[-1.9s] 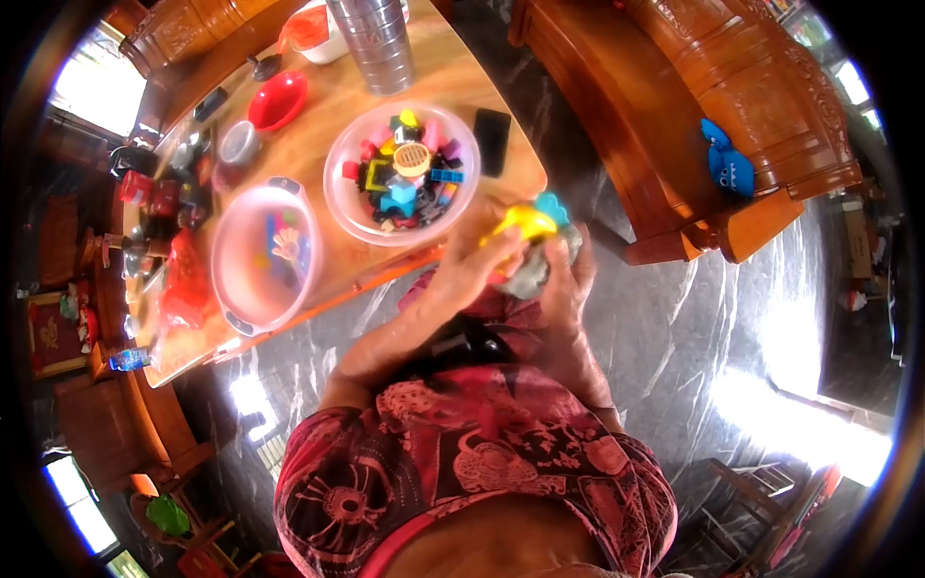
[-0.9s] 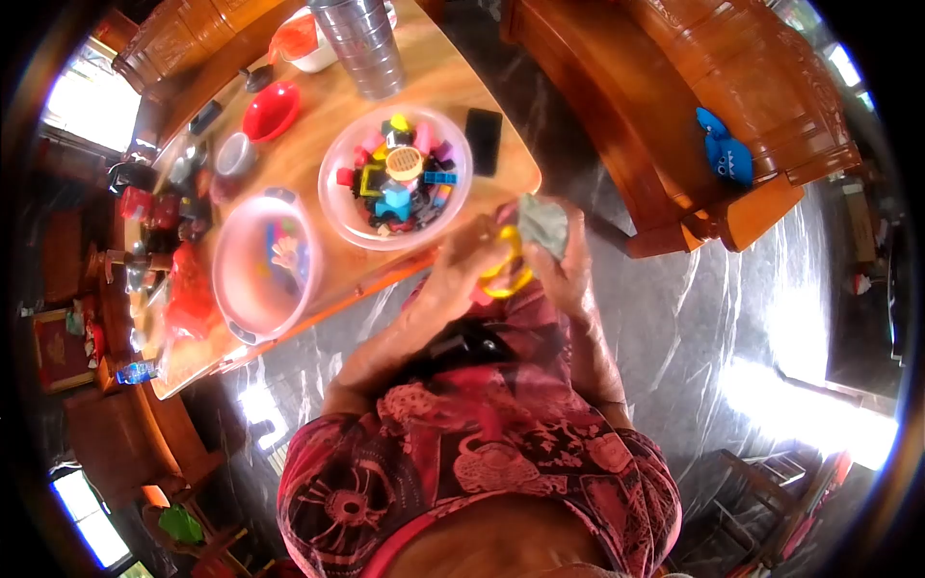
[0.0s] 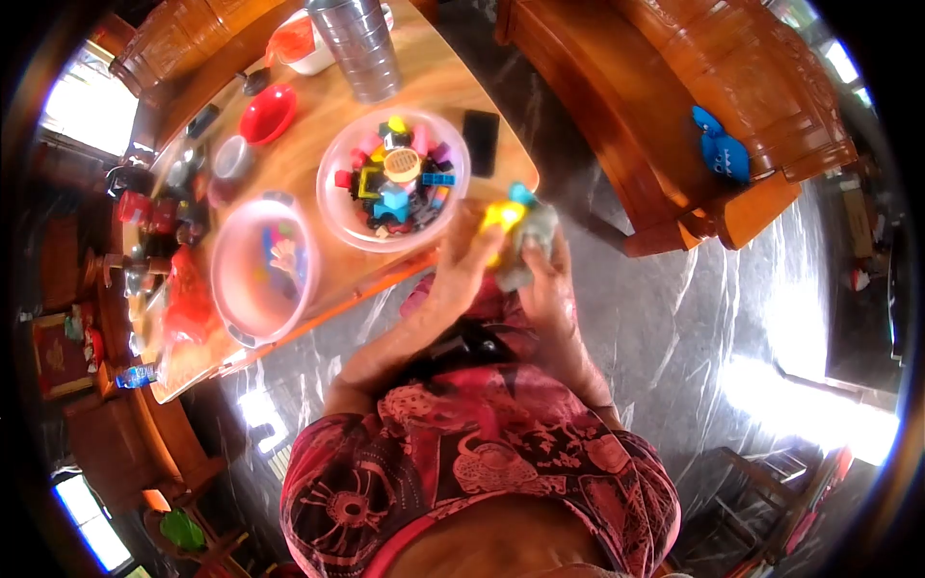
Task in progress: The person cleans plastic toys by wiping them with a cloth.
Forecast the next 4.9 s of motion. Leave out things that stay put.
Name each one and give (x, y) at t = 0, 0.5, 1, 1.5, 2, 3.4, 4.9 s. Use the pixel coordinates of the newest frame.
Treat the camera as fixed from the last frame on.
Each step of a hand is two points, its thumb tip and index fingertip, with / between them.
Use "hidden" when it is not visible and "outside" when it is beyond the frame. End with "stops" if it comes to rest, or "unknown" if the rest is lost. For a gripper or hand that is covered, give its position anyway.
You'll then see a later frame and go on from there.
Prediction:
yellow ring toy with teal and red ends: (503, 225) (503, 269) (483, 248) (493, 252) (499, 272) (494, 279) (493, 280)
gray-green cloth: (533, 241) (545, 242) (519, 244) (531, 249) (530, 266) (530, 260) (533, 259)
left hand: (500, 228)/(499, 211) (526, 238)/(516, 239) (477, 212)/(487, 207) (498, 218)/(504, 220) (506, 233)/(510, 228) (501, 238)/(507, 231) (506, 233)/(496, 248)
right hand: (534, 237)/(536, 206) (543, 232)/(535, 216) (516, 246)/(520, 221) (517, 249)/(533, 224) (533, 239)/(523, 225) (525, 246)/(520, 226) (518, 257)/(526, 235)

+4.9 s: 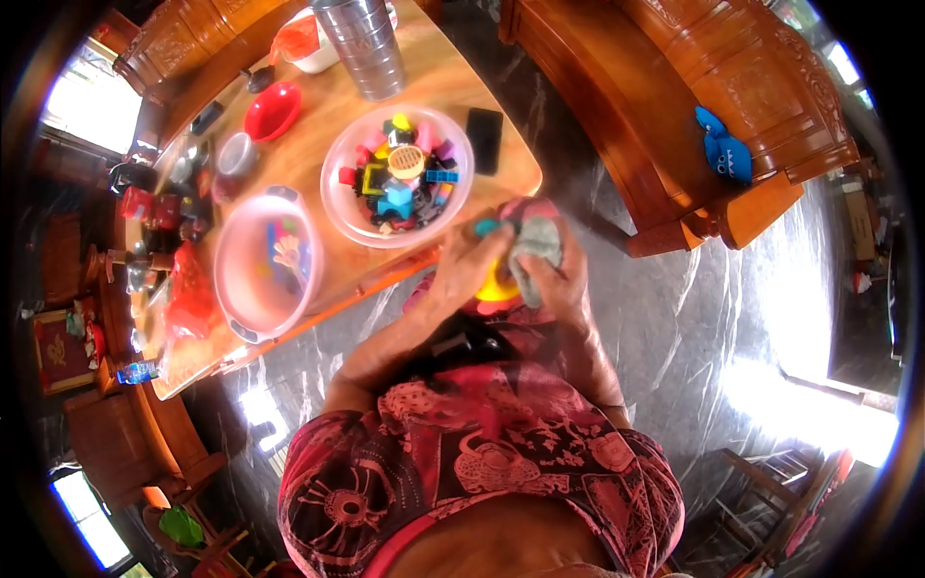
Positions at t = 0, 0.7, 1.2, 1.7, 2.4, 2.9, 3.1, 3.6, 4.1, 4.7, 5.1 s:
yellow ring toy with teal and red ends: (497, 273) (499, 246) (500, 258) (509, 255) (515, 251) (512, 266) (514, 263) (518, 250) (518, 254) (519, 249) (518, 225)
gray-green cloth: (536, 253) (531, 259) (542, 261) (552, 244) (564, 255) (557, 260) (561, 258) (571, 251) (569, 259) (570, 253) (547, 245)
left hand: (510, 226)/(500, 241) (485, 211)/(490, 213) (510, 250)/(510, 244) (520, 240)/(519, 245) (510, 225)/(513, 235) (520, 240)/(516, 251) (517, 239)/(517, 249) (508, 222)/(512, 232) (509, 224)/(510, 237) (504, 222)/(508, 229) (500, 221)/(504, 225)
right hand: (522, 251)/(529, 229) (521, 257)/(523, 229) (525, 269)/(540, 239) (535, 247)/(547, 225) (554, 250)/(560, 232) (555, 240)/(556, 225) (557, 241)/(557, 224) (557, 249)/(565, 227) (555, 259)/(567, 231) (580, 230)/(575, 219) (539, 247)/(561, 209)

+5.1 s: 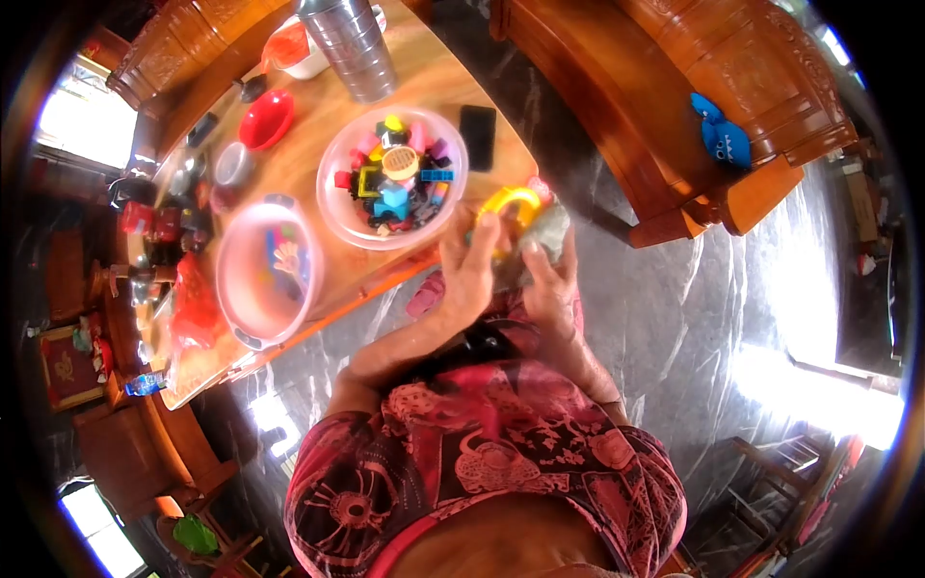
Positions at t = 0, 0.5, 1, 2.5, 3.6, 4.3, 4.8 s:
yellow ring toy with teal and red ends: (509, 221) (526, 247) (508, 241) (518, 245) (508, 264) (509, 272) (512, 280)
gray-green cloth: (541, 240) (563, 248) (539, 247) (555, 258) (549, 252) (560, 256) (568, 259)
left hand: (490, 217)/(495, 221) (507, 220)/(525, 225) (483, 205)/(506, 231) (514, 222)/(501, 207) (509, 238)/(530, 254) (501, 237)/(535, 260) (504, 250)/(529, 279)
right hand: (532, 242)/(554, 202) (570, 220)/(568, 208) (528, 247)/(542, 207) (548, 240)/(553, 225) (529, 248)/(554, 215) (547, 245)/(556, 223) (547, 261)/(558, 234)

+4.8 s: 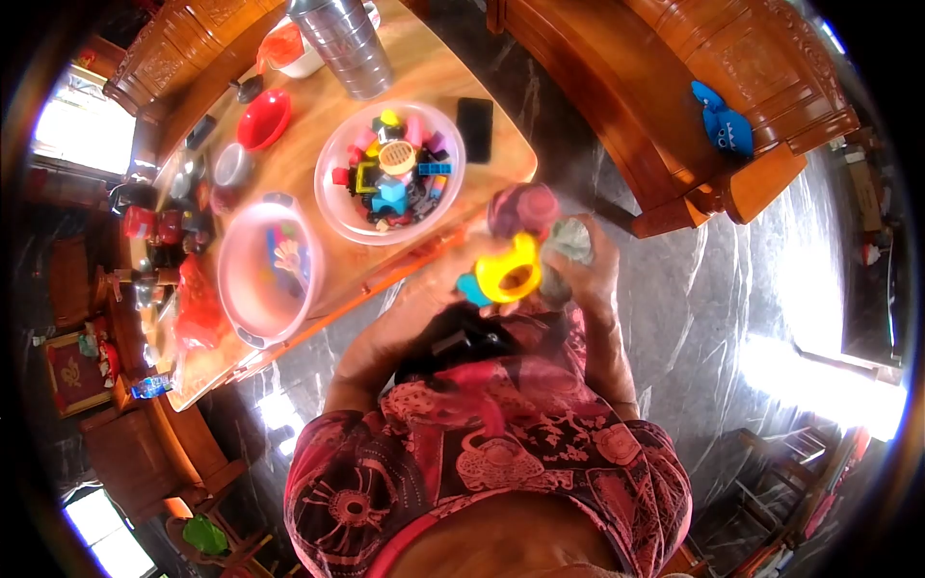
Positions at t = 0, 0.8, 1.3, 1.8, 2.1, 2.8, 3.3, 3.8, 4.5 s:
yellow ring toy with teal and red ends: (509, 272) (515, 254) (506, 270) (514, 255) (514, 256) (526, 259) (514, 252) (516, 264) hidden
gray-green cloth: (567, 250) (561, 258) (542, 242) (550, 234) (536, 241) (565, 224) (537, 245) (542, 239) (504, 268)
left hand: (500, 242)/(526, 271) (512, 230)/(531, 253) (509, 223)/(522, 232) (527, 294)/(541, 245) (525, 292)/(527, 224) (522, 296)/(531, 226) (523, 283)/(531, 220) (528, 295)/(525, 222) (467, 205)/(522, 205)
right hand: (544, 252)/(555, 224) (569, 243)/(558, 213) (533, 223)/(543, 206) (540, 219)/(541, 196) (519, 249)/(529, 201) (551, 210)/(553, 198) (534, 246)/(526, 216) (530, 229)/(532, 213) (505, 267)/(513, 217)

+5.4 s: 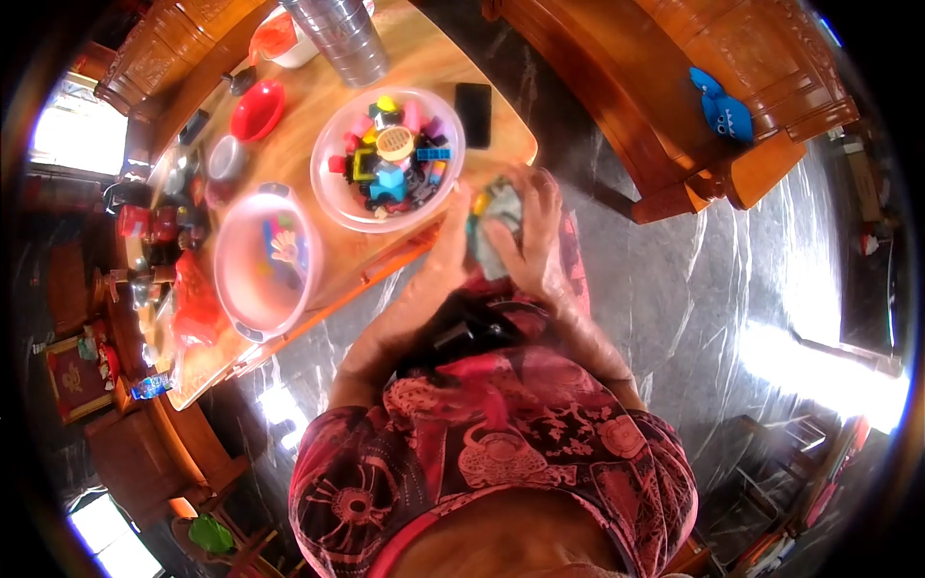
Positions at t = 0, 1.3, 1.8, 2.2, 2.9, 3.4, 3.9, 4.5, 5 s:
yellow ring toy with teal and red ends: (478, 217) (500, 239) (506, 229) (510, 230) (504, 236) (510, 229) (515, 222) (521, 240) (512, 238)
gray-green cloth: (497, 228) (527, 218) (548, 226) (537, 231) (526, 229) (532, 228) (538, 226) (549, 225) (539, 219)
left hand: (452, 182)/(504, 185) (498, 208)/(518, 202) (491, 208)/(514, 206) (505, 213)/(518, 206) (498, 211)/(512, 211) (506, 238)/(506, 216) (518, 257)/(523, 218) (521, 235)/(526, 211) (519, 255)/(518, 226)
right hand: (487, 224)/(514, 173) (517, 204)/(536, 186) (544, 206)/(554, 190) (528, 214)/(546, 195) (518, 217)/(536, 196) (535, 221)/(542, 197) (532, 221)/(543, 196) (548, 207)/(549, 194) (525, 217)/(539, 190)

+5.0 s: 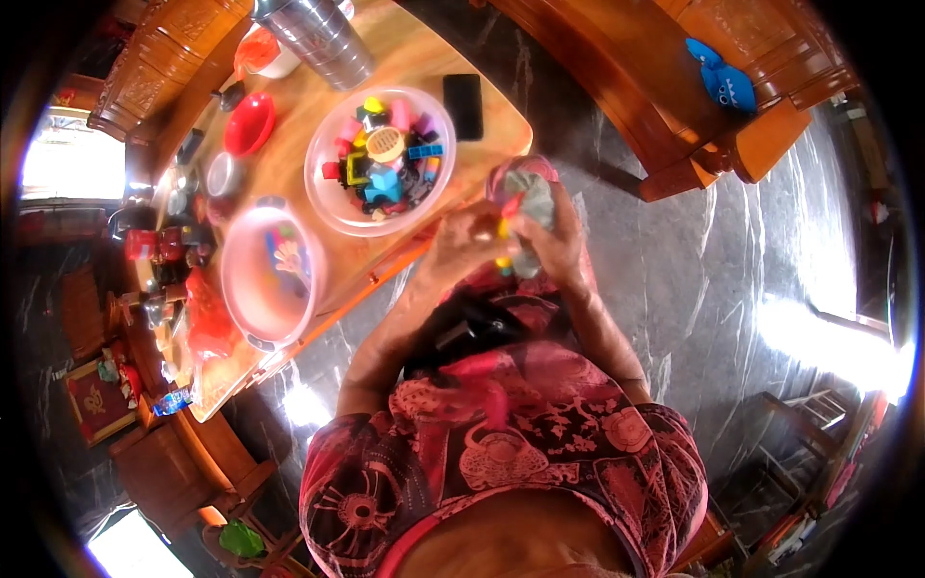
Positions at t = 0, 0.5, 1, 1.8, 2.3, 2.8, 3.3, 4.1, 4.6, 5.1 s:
yellow ring toy with teal and red ends: (504, 236) (497, 231) (485, 219) (554, 199) (540, 199) (546, 202) (544, 211) (545, 204) (548, 203) (543, 195)
gray-green cloth: (530, 214) (553, 226) (562, 220) (582, 227) (555, 205) (555, 207) (596, 181) (556, 209) (582, 189) (544, 214)
left hand: (513, 253)/(510, 223) (479, 201)/(493, 195) (454, 184)/(466, 168) (550, 169)/(551, 169) (533, 166)/(535, 168) (543, 173)/(542, 170) (533, 168)/(538, 169) (534, 166)/(535, 169) (534, 167)/(537, 165) (526, 173)/(527, 165)
right hand: (515, 214)/(528, 183) (566, 195)/(555, 184) (567, 232)/(569, 195) (575, 230)/(595, 211) (551, 206)/(561, 190) (556, 206)/(564, 191) (603, 171)/(607, 153) (562, 212)/(571, 199) (575, 189)/(587, 170) (543, 226)/(548, 201)

